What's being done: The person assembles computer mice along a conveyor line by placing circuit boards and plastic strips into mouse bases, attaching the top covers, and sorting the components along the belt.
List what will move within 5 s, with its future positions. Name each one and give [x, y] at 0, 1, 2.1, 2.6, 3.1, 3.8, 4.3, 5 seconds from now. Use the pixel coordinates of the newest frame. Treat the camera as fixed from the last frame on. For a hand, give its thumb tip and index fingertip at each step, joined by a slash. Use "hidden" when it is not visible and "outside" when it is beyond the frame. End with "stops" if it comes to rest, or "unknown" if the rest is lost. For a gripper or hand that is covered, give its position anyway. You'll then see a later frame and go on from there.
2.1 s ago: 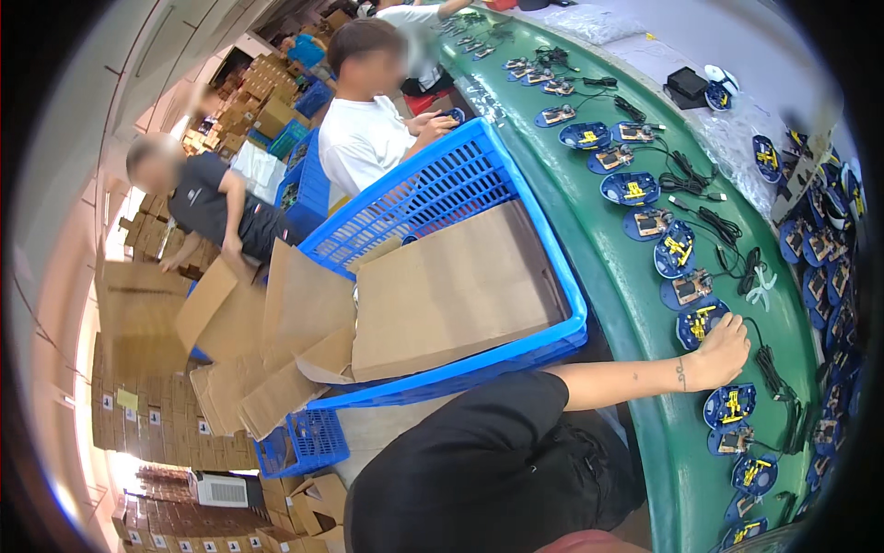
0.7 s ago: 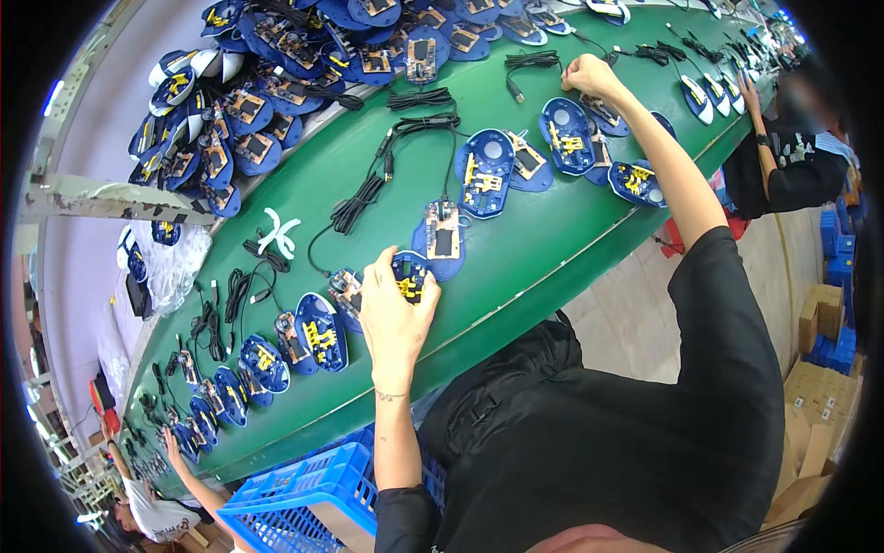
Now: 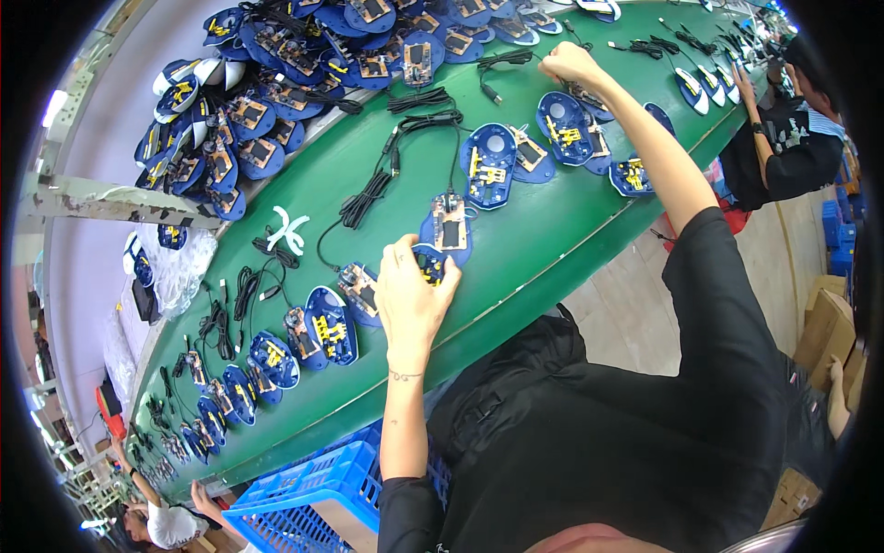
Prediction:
blue mouse top cover with yellow insert: [428, 264] [444, 165] [291, 285] [303, 261] [303, 261] [303, 261] [289, 261] [265, 229]
blue mouse top cover with yellow insert: [490, 166] hidden [324, 177] [331, 154] stops
bunch of wired mouse bases with circuit boards: [591, 105] [526, 143] [510, 180] [509, 173] [493, 212] [469, 199] [286, 80] [293, 21]
left hand: [450, 260]/[412, 238] [476, 183]/[447, 168] [342, 273]/[324, 288] [356, 259]/[330, 266] [430, 211]/[418, 206] [344, 237]/[326, 191] [339, 248]/[327, 215] [342, 250]/[322, 213]
right hand: [544, 71]/[559, 76] [456, 118]/[468, 112] [427, 150]/[437, 142] [421, 167]/[437, 145] [410, 188]/[430, 187] [431, 123]/[441, 125] outside outside

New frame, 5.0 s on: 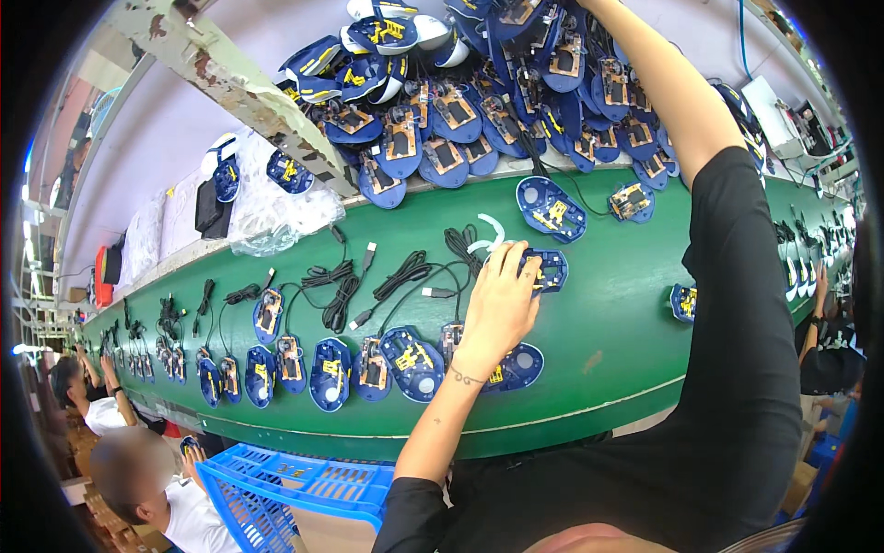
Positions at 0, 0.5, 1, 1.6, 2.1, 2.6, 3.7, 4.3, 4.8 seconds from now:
blue mouse top cover with yellow insert: [539, 270] [571, 262] [656, 311] [589, 400] [592, 399] [583, 391] hidden hidden hidden
blue mouse top cover with yellow insert: [684, 301] [684, 301] [684, 301] [684, 301] [620, 265] [686, 171] [396, 45] [466, 167] [476, 190]
blue mouse top cover with yellow insert: [742, 334] [742, 334] [742, 334] [693, 339] [648, 350] [703, 270] hidden hidden hidden
blue mouse top cover with yellow insert: [759, 310] [759, 310] [774, 297] [700, 256] [653, 245] [702, 194] hidden hidden hidden
bunch of wired mouse bases with circuit boards: [566, 58] [520, 57] stops
left hand: [533, 297]/[538, 259] [546, 284]/[546, 242] [601, 305]/[587, 260] [561, 386]/[536, 345] [575, 382]/[554, 339] [562, 378]/[544, 338] outside/[274, 4] [482, 173]/[477, 119] [441, 208]/[462, 159]
right hand: outside [693, 35]/[693, 3] [770, 298]/[786, 291] [693, 277]/[701, 262] [650, 268]/[655, 260] [702, 182]/[696, 178] outside [690, 259]/[688, 239] [628, 216]/[636, 181]

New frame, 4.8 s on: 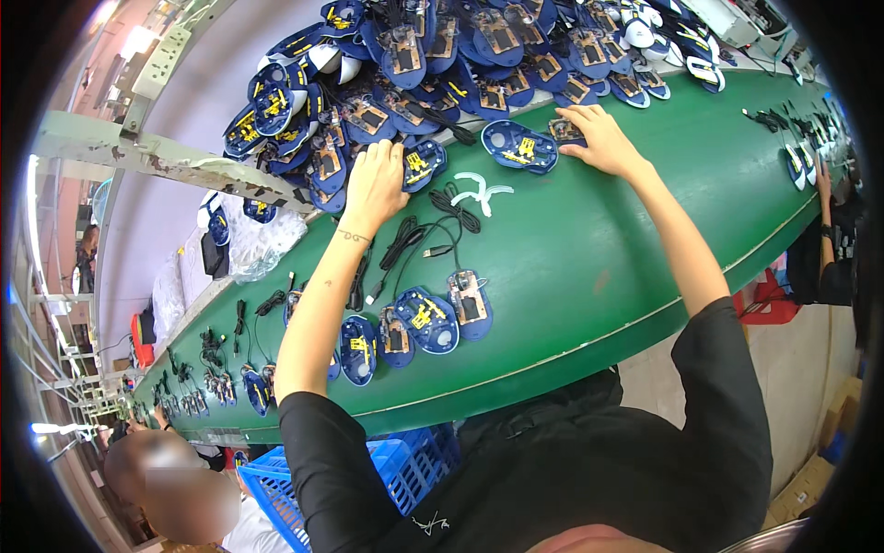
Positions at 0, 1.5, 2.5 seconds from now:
blue mouse top cover with yellow insert: [420, 165] [325, 159] [270, 112]
left hand: [399, 188]/[401, 144] [331, 159]/[282, 125] [275, 172]/[245, 158]
right hand: [566, 142]/[562, 109] [253, 38]/[262, 3] [282, 102]/[287, 74]

